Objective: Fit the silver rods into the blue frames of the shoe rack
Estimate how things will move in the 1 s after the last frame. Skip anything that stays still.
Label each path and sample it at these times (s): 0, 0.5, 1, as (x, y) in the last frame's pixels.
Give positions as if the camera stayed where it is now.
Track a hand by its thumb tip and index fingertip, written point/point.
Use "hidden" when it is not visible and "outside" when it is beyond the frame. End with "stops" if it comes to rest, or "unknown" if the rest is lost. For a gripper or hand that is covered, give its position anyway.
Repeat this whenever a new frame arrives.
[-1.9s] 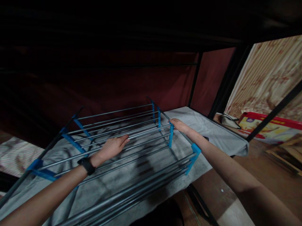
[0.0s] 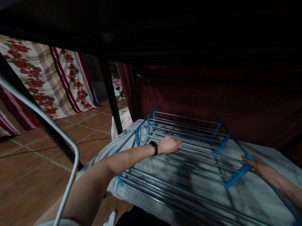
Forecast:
left hand: (181, 148)/(178, 146) (182, 150)/(181, 146) (146, 126)/(143, 127)

